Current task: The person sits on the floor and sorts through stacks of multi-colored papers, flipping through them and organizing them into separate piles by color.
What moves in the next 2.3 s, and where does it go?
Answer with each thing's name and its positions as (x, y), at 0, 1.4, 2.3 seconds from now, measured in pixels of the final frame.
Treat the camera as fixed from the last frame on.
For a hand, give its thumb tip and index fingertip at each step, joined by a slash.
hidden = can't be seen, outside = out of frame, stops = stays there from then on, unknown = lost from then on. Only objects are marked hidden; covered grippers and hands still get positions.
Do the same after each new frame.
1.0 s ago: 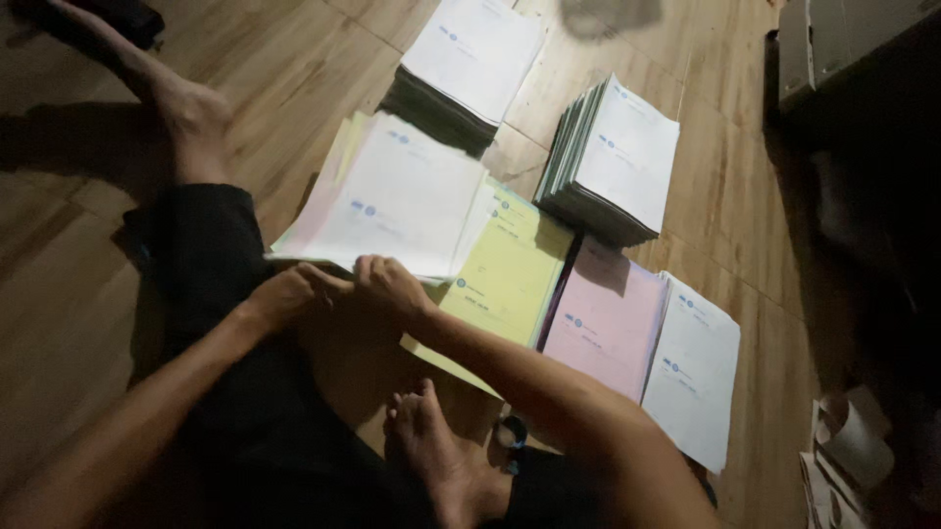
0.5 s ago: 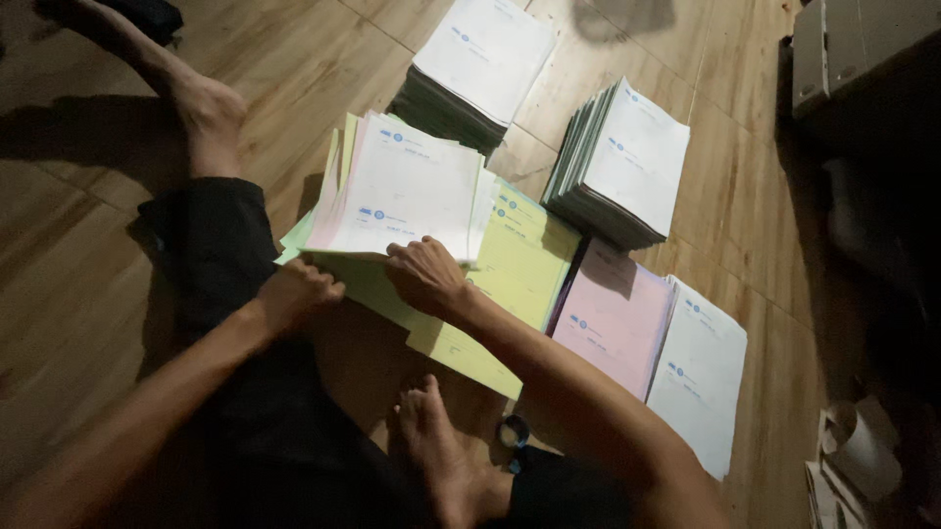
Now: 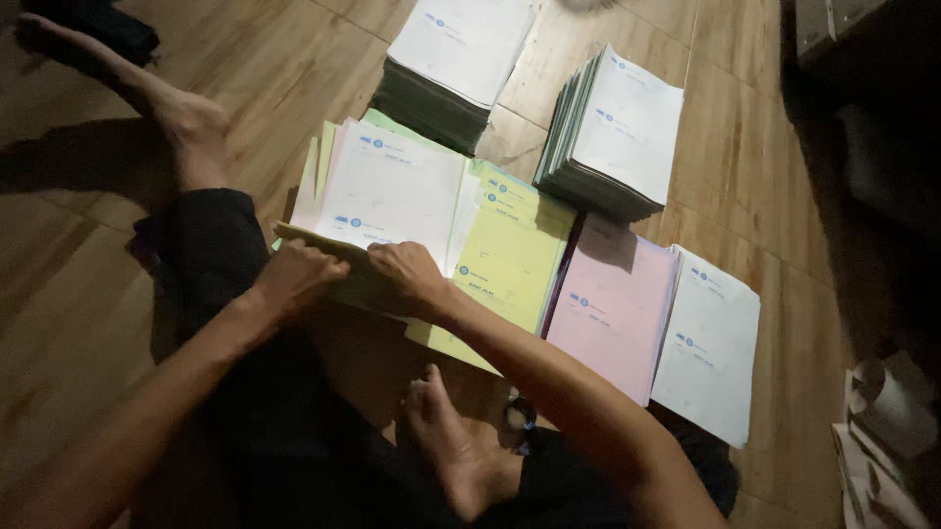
bundle of multi-colored paper sheets: (379, 209) (542, 325) (565, 293)
left hand: (332, 279)/(338, 283) (475, 305)/(465, 290) (505, 287)/(493, 271)
right hand: (378, 285)/(380, 279) (600, 358)/(615, 356) (624, 322)/(627, 320)

